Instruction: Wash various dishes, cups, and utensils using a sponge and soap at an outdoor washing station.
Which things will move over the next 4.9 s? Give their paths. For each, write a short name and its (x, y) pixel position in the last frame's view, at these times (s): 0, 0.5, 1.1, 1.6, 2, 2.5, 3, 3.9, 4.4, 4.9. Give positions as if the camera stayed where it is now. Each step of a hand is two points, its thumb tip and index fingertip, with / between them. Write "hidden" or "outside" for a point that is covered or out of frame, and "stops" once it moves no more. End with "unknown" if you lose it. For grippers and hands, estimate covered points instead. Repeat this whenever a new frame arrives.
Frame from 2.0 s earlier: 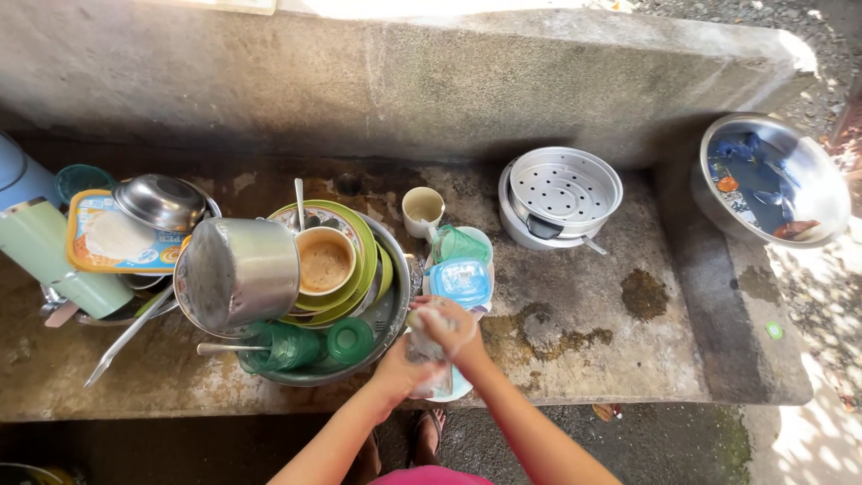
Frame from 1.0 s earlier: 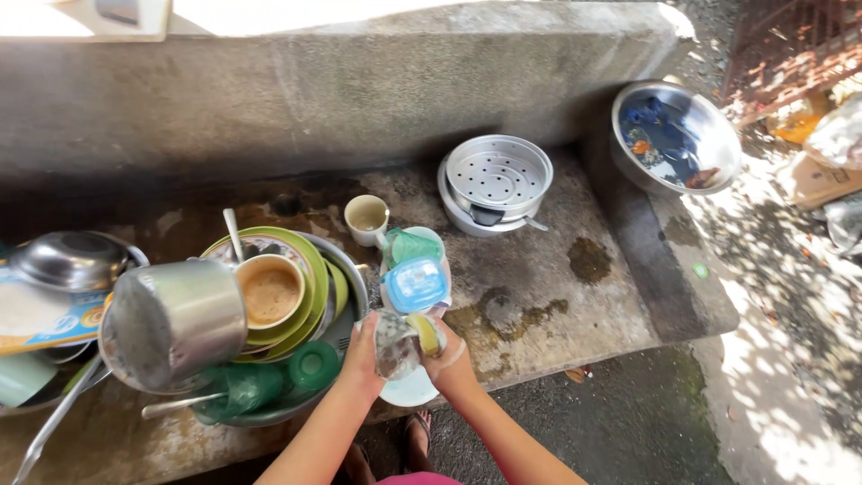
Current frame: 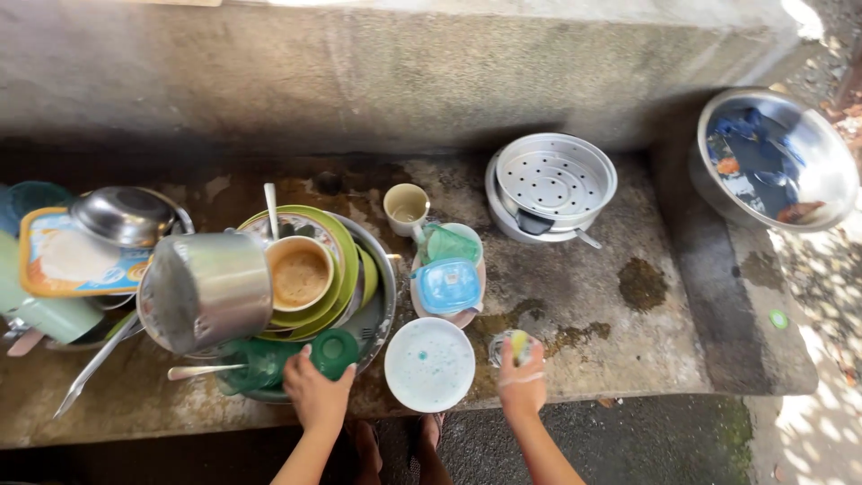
yellow-green sponge: (520, 346) (423, 362) (435, 356) (376, 317) (390, 330) (406, 344) (395, 348) (401, 358) (399, 351) (439, 335)
translucent green plastic cup: (334, 353) (328, 353) (326, 346) (366, 327) (367, 330) (378, 350) (376, 341) (360, 342) (373, 344) (358, 333)
left hand: (352, 370)/(304, 349) (348, 372)/(306, 335) (302, 347)/(282, 326) (324, 292)/(369, 293) (369, 311)/(403, 311) (347, 321)/(356, 325) (362, 313)/(365, 328) (340, 317)/(334, 300) (355, 325)/(368, 299) (347, 313)/(374, 321)
right hand: (504, 337)/(533, 343) (420, 381)/(423, 339) (452, 334)/(438, 337) (379, 326)/(375, 304) (344, 368)/(330, 343) (414, 324)/(412, 327) (378, 369)/(367, 353) (423, 332)/(376, 331) (406, 323)/(387, 321) (430, 340)/(420, 355)

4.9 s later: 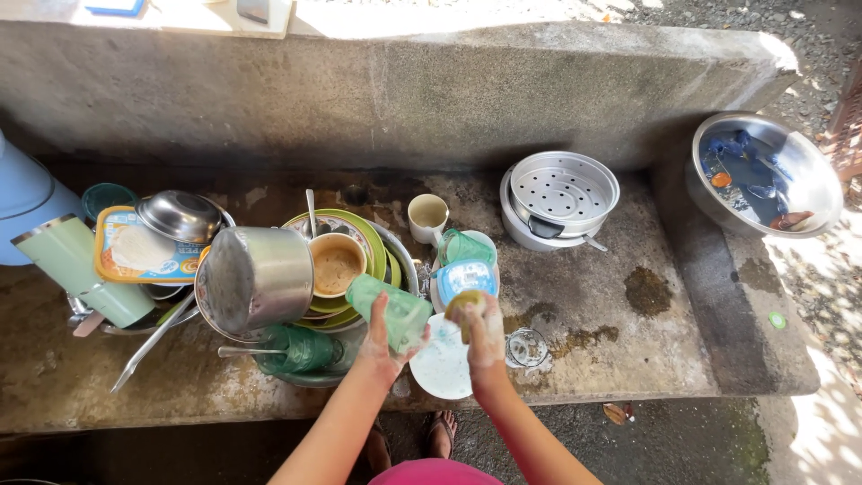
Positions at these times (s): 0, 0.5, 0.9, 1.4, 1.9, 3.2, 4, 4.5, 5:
yellow-green sponge: (465, 309) (467, 302) (469, 297) (481, 331) (586, 352) (454, 348) (438, 355) stops
translucent green plastic cup: (391, 311) (414, 326) (433, 314) (422, 314) (555, 340) (525, 347) stops
translucent green plastic cup: (465, 248) (465, 248) (465, 248) (465, 248) (465, 248) (465, 248) (456, 243) (425, 272) (389, 337)
left hand: (383, 290)/(403, 304) (435, 328)/(429, 305) (437, 350)/(423, 294) (426, 294)/(423, 290) (531, 326)/(535, 321) (412, 334)/(418, 329) (396, 313)/(404, 307) (401, 283)/(426, 302) (368, 306)/(391, 312)
right hand: (458, 310)/(446, 328) (416, 327)/(406, 297) (452, 306)/(459, 297) (459, 340)/(470, 312) (572, 348)/(572, 343) (454, 350)/(468, 342) (462, 257)/(460, 259) (444, 280)/(446, 280) (430, 367)/(428, 324)

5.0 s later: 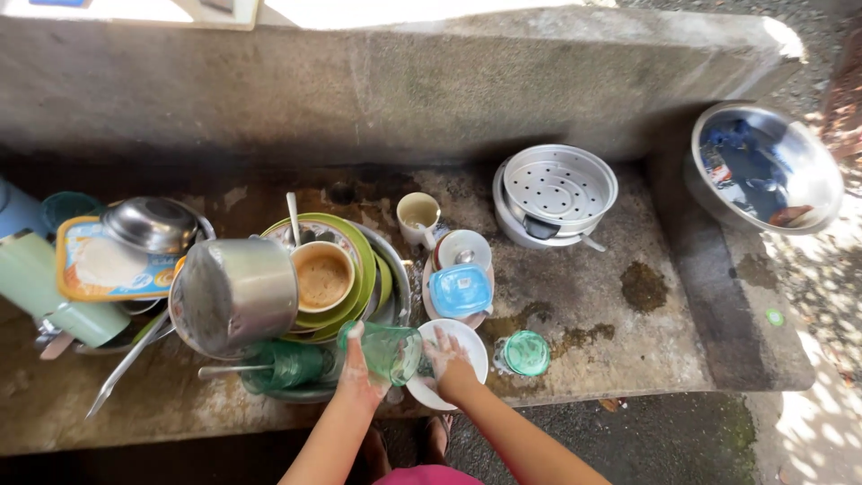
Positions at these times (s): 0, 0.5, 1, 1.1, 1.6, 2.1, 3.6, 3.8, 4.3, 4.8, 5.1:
yellow-green sponge: (428, 361) (424, 350) (401, 316) (410, 308) (413, 307) (402, 320) (463, 299) (459, 288) (460, 308) (435, 373) (464, 376)
translucent green plastic cup: (381, 352) (373, 348) (376, 309) (381, 307) (403, 301) (395, 318) (413, 343) (426, 350) (427, 360) (421, 322) (421, 330)
left hand: (358, 321)/(382, 325) (348, 315)/(368, 320) (359, 278)/(384, 282) (362, 279)/(388, 283) (392, 278)/(411, 274) (375, 293)/(391, 290) (392, 302)/(443, 329) (436, 327)/(408, 310) (429, 305)/(410, 299) (444, 311)/(395, 290) (434, 316)/(388, 296)
right hand: (425, 379)/(422, 334) (419, 357)/(438, 339) (414, 349)/(411, 316) (413, 348)/(409, 328) (385, 298)/(379, 293) (412, 331)/(395, 318) (446, 293)/(448, 274) (444, 279)/(446, 275) (448, 302)/(451, 279) (436, 339)/(414, 337) (468, 355)/(457, 354)

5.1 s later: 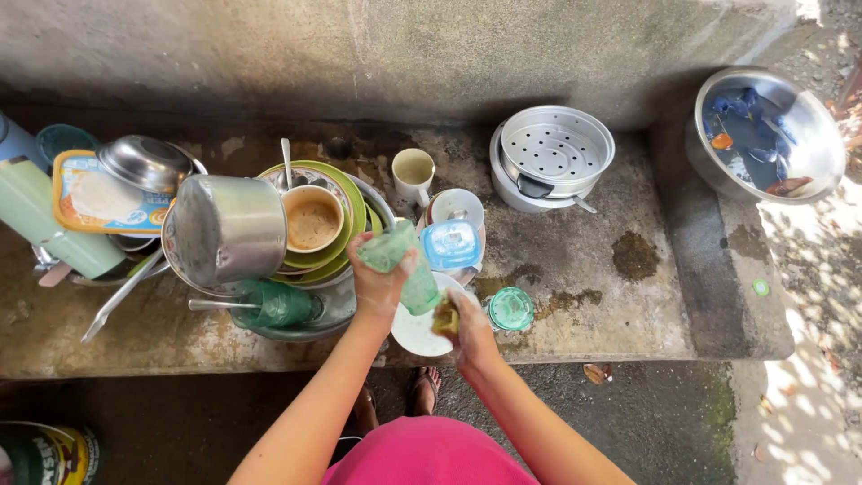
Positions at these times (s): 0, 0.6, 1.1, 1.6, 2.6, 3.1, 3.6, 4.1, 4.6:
yellow-green sponge: (444, 319) (451, 293) (458, 266) (412, 325) (507, 357) (509, 345) (451, 313) (401, 302) (413, 289)
translucent green plastic cup: (401, 265) (410, 265) (420, 292) (408, 314) (521, 313) (511, 312) stops
left hand: (415, 255)/(373, 236) (402, 268)/(409, 255) (416, 290)/(413, 260) (394, 284)/(409, 298) (499, 292)/(501, 293) (508, 297)/(502, 297) (405, 282)/(414, 281) (273, 300)/(286, 297) (207, 328)/(201, 317)
right hand: (448, 299)/(439, 299) (414, 324)/(400, 298) (445, 277)/(465, 254) (398, 313)/(400, 300) (524, 327)/(521, 316) (527, 320)/(525, 317) (448, 312)/(459, 299) (392, 309)/(407, 295) (400, 296)/(416, 280)

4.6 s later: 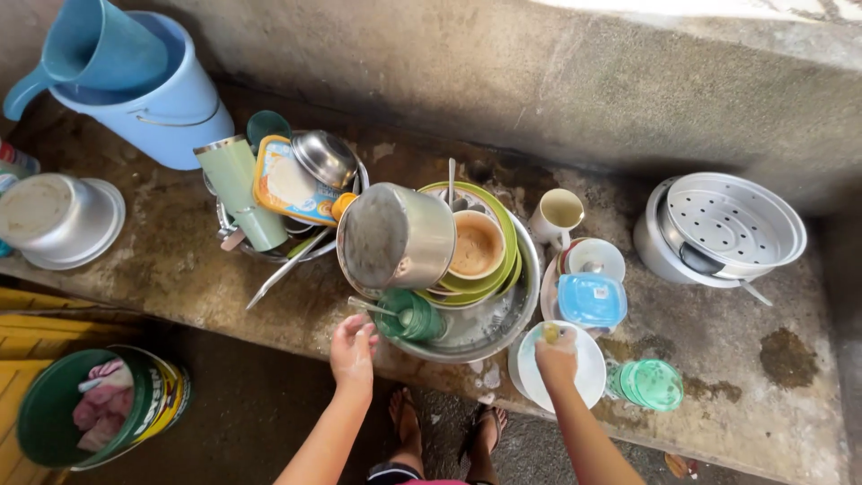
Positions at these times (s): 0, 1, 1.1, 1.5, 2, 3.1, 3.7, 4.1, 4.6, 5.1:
yellow-green sponge: (552, 334) (472, 334) (506, 326) (568, 368) stops
aluminum cooking pot: (397, 238) (397, 238) (397, 238) (398, 237) (398, 239) (668, 317) (791, 371) (706, 335) (685, 320) (685, 320)
left hand: (367, 327)/(362, 314) (371, 294)/(357, 292) (365, 292)/(349, 287) (367, 264)/(343, 252) (365, 248)/(348, 259) (622, 333)/(595, 292) (656, 379)/(650, 341) (634, 372)/(638, 353) (622, 331)/(621, 319) (452, 282)/(449, 268)
right hand: (538, 338)/(556, 325) (467, 331)/(482, 320) (492, 332)/(513, 322) (517, 298)/(527, 287) (457, 226)/(451, 222) (715, 376)/(769, 361) (804, 423)/(800, 422) (715, 376)/(712, 373) (702, 368)/(709, 367) (545, 280)/(554, 258)

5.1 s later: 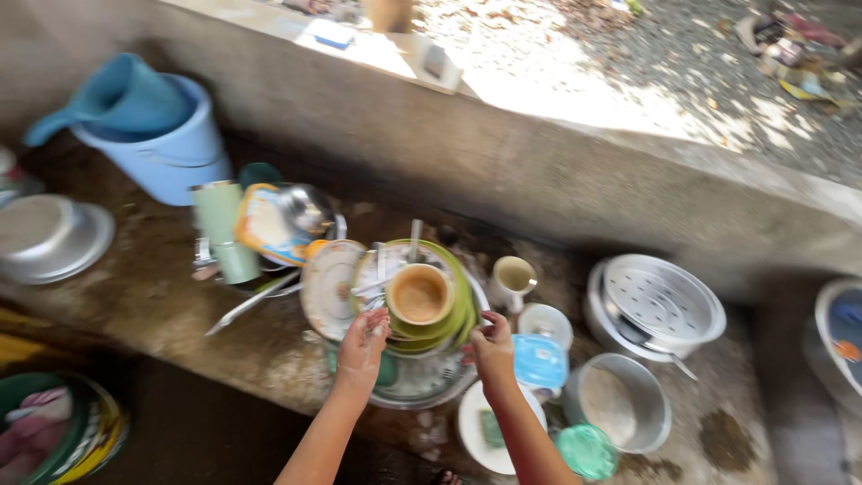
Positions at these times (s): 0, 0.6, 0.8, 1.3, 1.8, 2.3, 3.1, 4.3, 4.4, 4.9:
blue plastic water dipper: (129, 97) (129, 97) (129, 97) (129, 97) (129, 97) (129, 97) (165, 99) (205, 128) (242, 168) (404, 378)
left hand: (384, 325)/(386, 313) (109, 308)/(122, 295) (80, 284)/(94, 272) (76, 196)/(86, 191) (69, 170)/(58, 159) (52, 136)/(25, 100) (58, 141)/(75, 147) (132, 103)/(191, 112) (184, 152)/(232, 150) (346, 359)/(384, 330)
right hand: (475, 333)/(486, 315) (234, 278)/(239, 261) (204, 250)/(209, 231) (196, 185)/(199, 170) (150, 154)/(154, 142) (112, 143)/(117, 139) (151, 142)/(166, 132) (134, 173)/(133, 197) (168, 215)/(165, 240) (382, 442)/(365, 449)

